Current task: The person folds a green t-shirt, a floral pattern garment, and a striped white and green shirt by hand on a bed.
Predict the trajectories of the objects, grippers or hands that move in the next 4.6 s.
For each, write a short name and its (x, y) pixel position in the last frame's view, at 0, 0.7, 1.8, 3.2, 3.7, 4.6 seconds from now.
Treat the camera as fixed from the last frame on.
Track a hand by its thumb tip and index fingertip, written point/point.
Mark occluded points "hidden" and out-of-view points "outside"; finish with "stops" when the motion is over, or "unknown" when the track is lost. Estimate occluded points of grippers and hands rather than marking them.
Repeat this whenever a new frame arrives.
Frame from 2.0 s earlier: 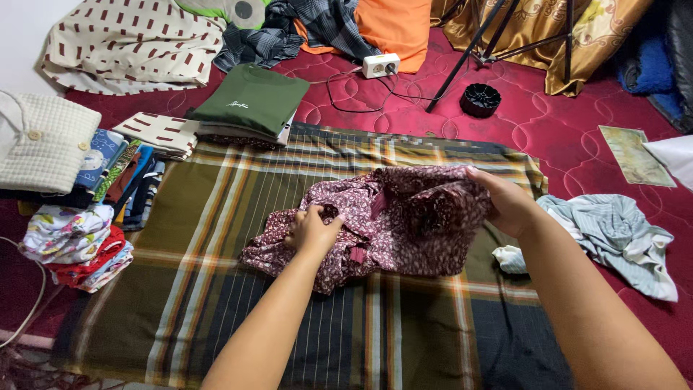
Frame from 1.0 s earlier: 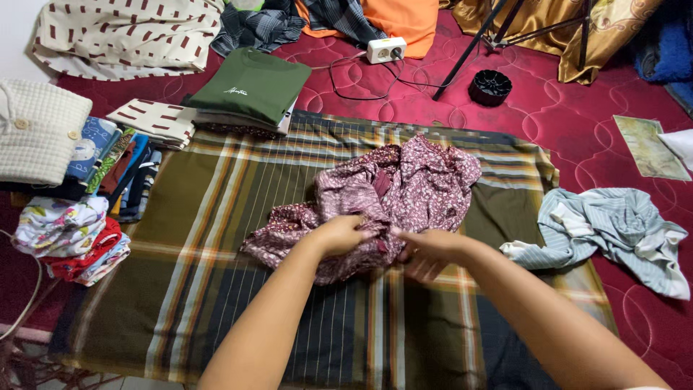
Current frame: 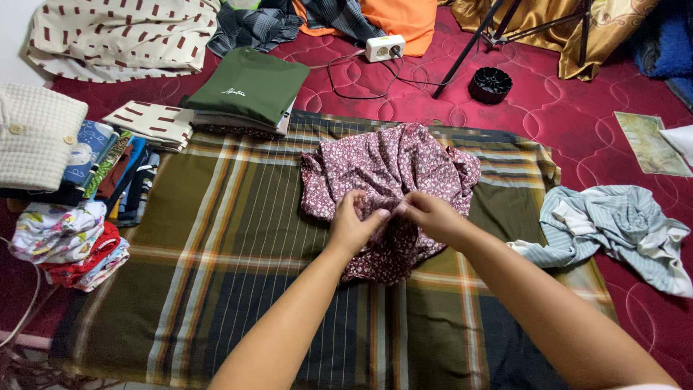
maroon floral garment: (388, 190) (409, 233) (407, 234) (383, 222) (375, 207) (401, 224)
left hand: (384, 219)/(365, 197) (415, 230)/(414, 198) (382, 231)/(390, 215) (361, 160)/(391, 160) (341, 156)/(363, 152) (403, 179)/(414, 177)
right hand: (398, 209)/(400, 212) (442, 207)/(421, 199) (450, 221)/(433, 207) (414, 202)/(402, 194) (417, 200)/(401, 199) (434, 194)/(415, 172)

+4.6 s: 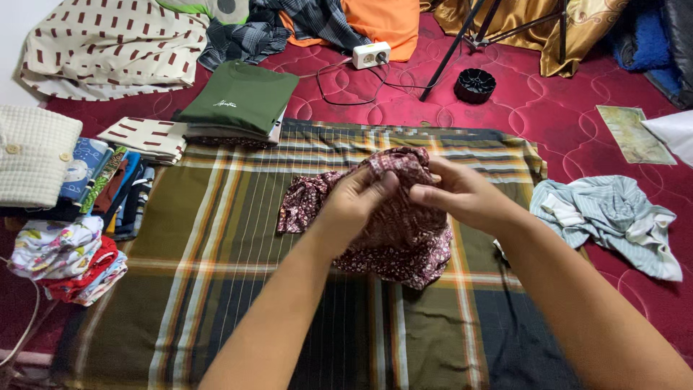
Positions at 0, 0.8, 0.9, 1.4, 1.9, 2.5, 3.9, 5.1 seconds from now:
maroon floral garment: (390, 222) (337, 216) (331, 210) (373, 232) (394, 230) (325, 202) (285, 211) (325, 228)
left hand: (388, 178)/(399, 176) (408, 237)/(419, 230) (403, 240)/(412, 234) (386, 201)/(410, 203) (323, 261)/(310, 249) (212, 185)/(218, 167) (176, 193)/(176, 190) (214, 191)/(227, 195)
right hand: (419, 191)/(400, 171) (376, 303)/(357, 284) (366, 277)/(344, 255) (443, 174)/(436, 173) (524, 207)/(519, 207) (413, 100)/(431, 78) (392, 207)/(393, 215) (365, 245)/(384, 224)

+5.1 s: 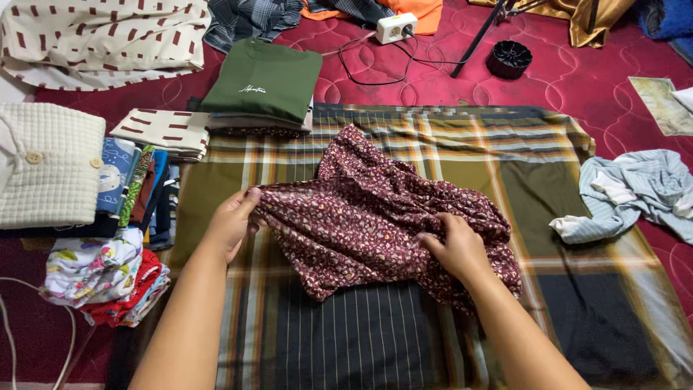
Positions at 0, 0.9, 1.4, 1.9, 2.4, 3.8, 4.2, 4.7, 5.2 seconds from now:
maroon floral garment: (379, 222) (373, 199) (372, 204) (369, 202) (369, 205) (367, 203) (397, 210) (440, 103) (447, 80)
left hand: (254, 189)/(266, 192) (276, 175)/(287, 151) (271, 208)/(266, 199) (269, 207)/(261, 200) (265, 207)/(260, 202) (265, 208)/(259, 199) (187, 238)/(197, 224) outside (218, 150)/(222, 93)
right hand: (422, 237)/(437, 213) (493, 221)/(490, 198) (480, 202)/(483, 218) (463, 202)/(463, 202) (450, 216)/(452, 222) (451, 245)/(448, 237) (608, 188)/(598, 183) (690, 17)/(689, 4) outside

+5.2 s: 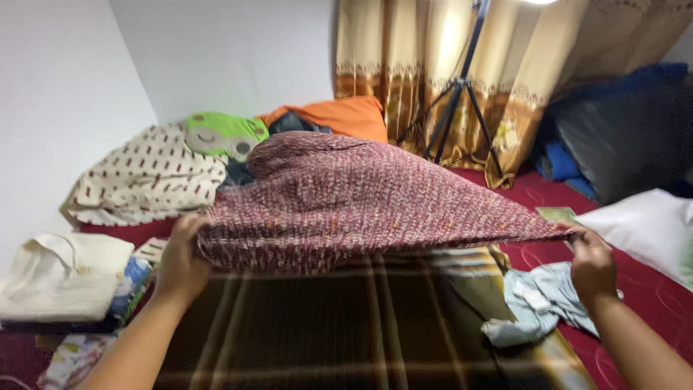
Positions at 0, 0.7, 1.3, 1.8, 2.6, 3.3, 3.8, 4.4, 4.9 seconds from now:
maroon floral garment: (352, 206) (389, 291) (376, 258) (376, 242) (388, 297) (388, 290) (394, 302) (393, 296) (394, 303)
left hand: (203, 251)/(210, 217) outside/(242, 377) (277, 290)/(269, 298) (240, 237)/(234, 238) (241, 355)/(242, 352) (250, 331)/(234, 345) (264, 373)/(245, 360) (395, 339)/(379, 311) (286, 343)/(260, 331)
right hand: (576, 236)/(560, 228) (563, 383)/(559, 375) (485, 285)/(483, 295) (519, 226)/(514, 228) (512, 322)/(524, 337) (527, 306)/(546, 313) (542, 346)/(557, 345) (430, 354)/(425, 318) (512, 336)/(516, 307)

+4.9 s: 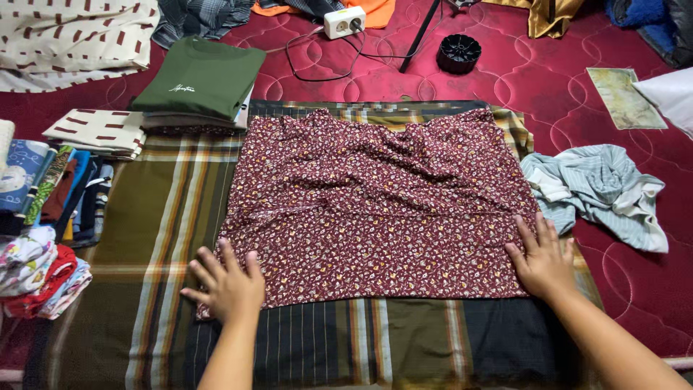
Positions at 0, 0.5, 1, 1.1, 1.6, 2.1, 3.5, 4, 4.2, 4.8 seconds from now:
maroon floral garment: (377, 211) (370, 207) (374, 204) (374, 204) (377, 206) (368, 215) (367, 201) (373, 205) (379, 227) (379, 234)
left hand: (249, 254)/(219, 242) (179, 269)/(184, 288) (208, 274)/(195, 282) (215, 278)/(195, 284) (334, 235)/(314, 210) (258, 183)/(227, 172) (255, 126)/(249, 121) (214, 137)/(207, 126) (210, 214)/(220, 203) (219, 248)/(217, 243)
right hand: (508, 246)/(520, 215) (528, 232)/(552, 218) (539, 239)/(550, 220) (534, 244)/(549, 217) (422, 257)/(415, 223) (487, 194)/(495, 170) (500, 100)/(505, 99) (553, 118)/(552, 114) (554, 196)/(551, 191) (561, 241)/(547, 232)

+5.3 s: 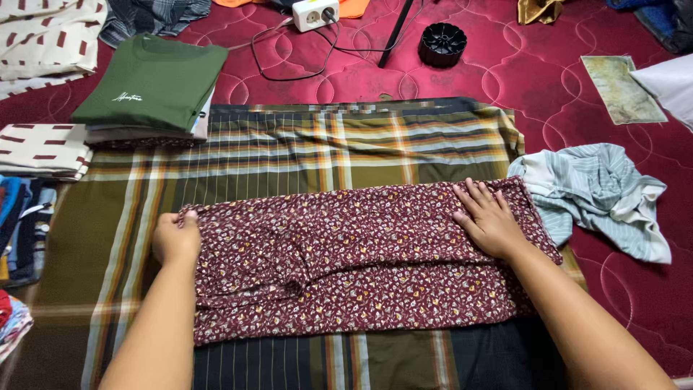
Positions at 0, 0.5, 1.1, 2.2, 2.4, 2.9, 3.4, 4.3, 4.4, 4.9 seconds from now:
maroon floral garment: (363, 260) (354, 259) (360, 257) (355, 263) (359, 263) (364, 257) (350, 258) (345, 264) (330, 266) (301, 269)
left hand: (194, 214)/(183, 222) (184, 225)/(157, 219) (262, 250)/(253, 230) (250, 219)/(232, 195) (207, 235)/(186, 216) (212, 261)/(186, 236) (463, 235)/(443, 199) (472, 225)/(451, 201) (440, 237)/(413, 221) (367, 235)/(372, 215)
right hand: (456, 215)/(456, 186) (482, 202)/(494, 177) (490, 267)/(500, 228) (483, 207)/(491, 180) (491, 214)/(509, 187) (521, 252)/(548, 242) (525, 258)/(519, 253) (514, 245)/(500, 232) (468, 258)/(455, 225) (402, 264)/(408, 223)

